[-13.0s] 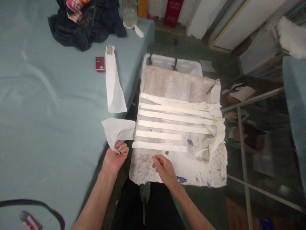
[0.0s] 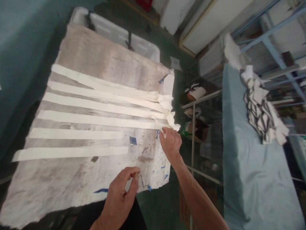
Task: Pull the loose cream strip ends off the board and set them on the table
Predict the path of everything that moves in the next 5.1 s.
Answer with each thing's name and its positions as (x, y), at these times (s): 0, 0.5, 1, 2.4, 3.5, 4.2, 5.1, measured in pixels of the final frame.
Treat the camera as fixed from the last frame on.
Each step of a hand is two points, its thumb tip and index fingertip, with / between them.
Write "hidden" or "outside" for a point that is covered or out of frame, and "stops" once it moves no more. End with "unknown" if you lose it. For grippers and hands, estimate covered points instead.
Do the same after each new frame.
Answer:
left hand: (134, 176)/(138, 174) (155, 148)/(153, 147) (158, 145)/(155, 146) (162, 114)/(159, 110) (157, 102)/(157, 99) (157, 100)/(158, 98) (159, 104)/(160, 102)
right hand: (162, 133)/(163, 131) (180, 131)/(184, 127) (171, 123)/(172, 121) (179, 122)/(179, 123) (168, 104)/(168, 101) (178, 100)/(175, 100) (166, 101)/(169, 103)

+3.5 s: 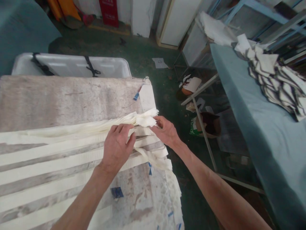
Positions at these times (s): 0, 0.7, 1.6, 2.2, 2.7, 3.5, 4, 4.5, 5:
bunch of cream strips: (140, 119) (147, 120) (145, 120) (143, 117) (142, 117) (147, 119) (149, 120) (150, 120) (153, 119)
left hand: (132, 134)/(133, 129) (133, 129)/(136, 124) (138, 132)/(141, 128) (137, 131)/(140, 131) (138, 130)/(139, 131) (147, 134)/(150, 129) (149, 135)/(152, 128) (147, 135)/(151, 128) (150, 138)/(152, 131)
right hand: (151, 126)/(152, 121) (163, 117)/(160, 116) (148, 124)/(154, 123) (149, 120)/(152, 123) (152, 120)/(153, 121) (147, 118)/(150, 124) (158, 134)/(155, 124) (155, 132)/(161, 128) (157, 125)/(162, 126)

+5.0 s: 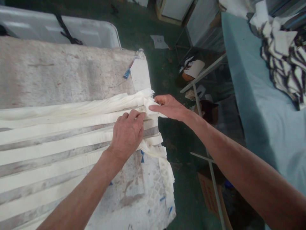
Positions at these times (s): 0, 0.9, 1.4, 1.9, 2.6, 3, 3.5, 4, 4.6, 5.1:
bunch of cream strips: (146, 103) (144, 102) (145, 100) (147, 100) (140, 96) (142, 95) (140, 97) (140, 97) (138, 97) (137, 101)
left hand: (140, 123)/(143, 116) (142, 120)/(143, 116) (153, 127)/(152, 117) (154, 125)/(152, 117) (155, 125)/(152, 117) (154, 127)/(152, 117) (160, 121)/(160, 122) (122, 108)/(127, 109) (132, 102)/(131, 111) (138, 104)/(144, 103)
right hand: (150, 108)/(156, 109) (150, 105)/(155, 104) (151, 106)/(154, 105) (153, 107)/(156, 106) (153, 96)/(153, 93) (155, 93)/(154, 92) (154, 94)/(151, 93) (158, 94)/(155, 94) (158, 101)/(156, 101) (146, 110)/(144, 110)

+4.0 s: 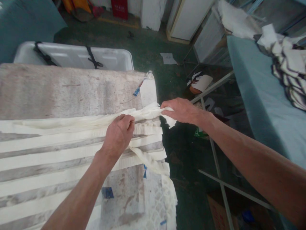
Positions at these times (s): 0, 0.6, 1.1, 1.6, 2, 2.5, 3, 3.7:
bunch of cream strips: (147, 113) (145, 115) (144, 118) (137, 126) (136, 121) (130, 120) (92, 133) (60, 148)
left hand: (131, 123)/(134, 124) (139, 121)/(138, 128) (145, 120)/(150, 121) (138, 121)/(144, 122) (131, 122)/(139, 123) (137, 115)/(135, 130) (89, 132)/(100, 148) (62, 140)/(62, 155)
right hand: (164, 112)/(161, 111) (163, 119)/(161, 118) (152, 128)/(150, 126) (138, 141)/(140, 150) (145, 115)/(143, 116) (142, 113)/(144, 115) (141, 114)/(144, 116) (121, 122)/(123, 125)

